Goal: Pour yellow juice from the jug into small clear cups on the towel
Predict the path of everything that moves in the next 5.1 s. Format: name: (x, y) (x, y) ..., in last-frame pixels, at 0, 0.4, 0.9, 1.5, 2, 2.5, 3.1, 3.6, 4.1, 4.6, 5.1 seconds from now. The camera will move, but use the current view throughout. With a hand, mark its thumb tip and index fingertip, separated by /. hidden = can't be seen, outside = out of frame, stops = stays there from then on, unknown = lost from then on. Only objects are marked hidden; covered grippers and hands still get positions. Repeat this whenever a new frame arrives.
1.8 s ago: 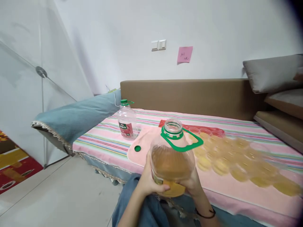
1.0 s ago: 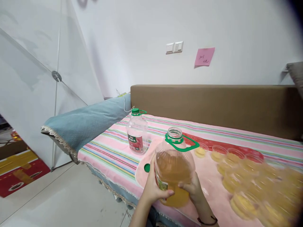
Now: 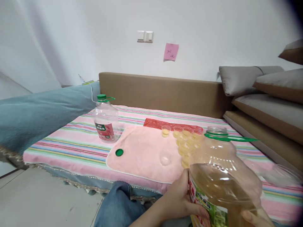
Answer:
open jug of yellow juice: (223, 184) (204, 194) (203, 200) (202, 199) (203, 201) (203, 200) (202, 199) (203, 199) (202, 198) stops
left hand: outside/(202, 170) (199, 224)/(197, 180) outside/(181, 171) outside/(189, 178) outside/(193, 181) outside/(194, 181) outside/(193, 181) outside/(194, 182) outside/(190, 179) (201, 226)/(191, 180) (199, 222)/(190, 178)
right hand: (238, 205)/(225, 182) (218, 201)/(205, 182) (215, 203)/(204, 186) (213, 199)/(203, 183) (212, 198)/(203, 184) stops

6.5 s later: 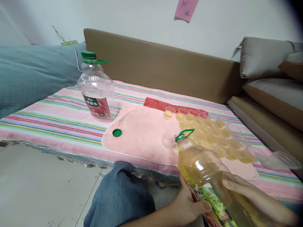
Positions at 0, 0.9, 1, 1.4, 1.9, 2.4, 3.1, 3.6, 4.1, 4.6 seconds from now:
open jug of yellow juice: (209, 180) (210, 181) (210, 181) (210, 181) (210, 181) (210, 181) (210, 181) (210, 180) (210, 175) (192, 152)
left hand: (212, 209)/(201, 166) (212, 209)/(200, 168) (213, 209)/(201, 168) (212, 209)/(202, 168) (212, 209)/(200, 166) (212, 210)/(199, 165) (212, 208)/(202, 168) (212, 207)/(200, 164) (214, 213)/(184, 148) (175, 185)/(159, 132)
right hand: (220, 179)/(206, 171) (220, 179)/(206, 172) (220, 178)/(206, 172) (220, 179)/(207, 174) (220, 178)/(207, 174) (221, 178)/(207, 173) (220, 178)/(207, 172) (219, 175)/(206, 171) (223, 176)/(210, 160) (201, 161)/(191, 138)

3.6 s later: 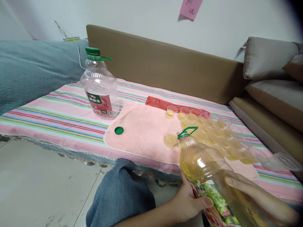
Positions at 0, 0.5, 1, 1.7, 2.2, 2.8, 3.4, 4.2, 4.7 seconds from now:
open jug of yellow juice: (212, 179) (213, 174) (195, 151) (140, 97) (133, 103) (131, 102) (133, 99) stops
small clear plastic cup: (170, 140) (170, 140) (170, 140) (170, 140) (170, 140) (170, 140) (170, 140) (171, 131) (171, 118)
left hand: (215, 205)/(202, 163) (218, 211)/(186, 147) (180, 182)/(162, 130) (128, 115)/(127, 96) (126, 118)/(121, 102) (126, 113)/(122, 103) (148, 140)/(143, 133) (176, 133)/(165, 115) (176, 120)/(166, 106)
right hand: (221, 175)/(208, 170) (226, 175)/(212, 159) (205, 160)/(193, 137) (135, 108)/(146, 102) (129, 113)/(139, 104) (145, 129)/(151, 116) (189, 153)/(183, 147) (179, 142)/(179, 137) (174, 144)/(175, 138)

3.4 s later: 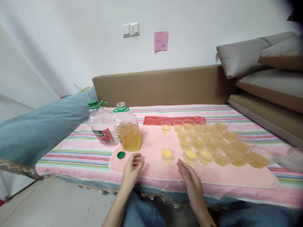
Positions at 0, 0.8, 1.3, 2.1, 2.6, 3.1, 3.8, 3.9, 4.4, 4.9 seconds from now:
small clear plastic cup: (167, 154) (166, 147) (166, 134) stops
small clear plastic cup: (293, 158) (293, 158) (293, 158) (293, 158) (293, 158) (293, 158) (296, 144) (253, 153) (190, 165) (186, 152)
small clear plastic cup: hidden hidden hidden hidden hidden hidden (286, 144) (248, 152) (181, 166) (158, 147)
left hand: (143, 160)/(139, 154) (170, 149)/(157, 133) (170, 135)/(158, 124) (170, 135)/(158, 125) (171, 137)/(157, 126) (176, 141)/(168, 130) (187, 157)/(185, 142) (194, 168)/(189, 146) (187, 177)/(177, 153) (162, 154)/(155, 141)
right hand: (181, 167)/(179, 162) (171, 158)/(173, 152) (170, 160)/(172, 153) (171, 162)/(171, 157) (187, 168)/(184, 161) outside (290, 151)/outside (257, 160)/(270, 133) (188, 173)/(196, 144) (185, 159)/(194, 134)

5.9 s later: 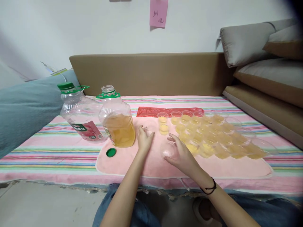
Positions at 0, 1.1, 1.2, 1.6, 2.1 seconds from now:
left hand: (153, 133)/(145, 126) (102, 131)/(100, 131) (102, 131)/(100, 130) (98, 126)/(107, 125) (102, 127)/(108, 126)
right hand: (166, 156)/(168, 135) (127, 136)/(135, 122) (125, 135)/(134, 121) (114, 135)/(128, 117) (116, 134)/(127, 118)

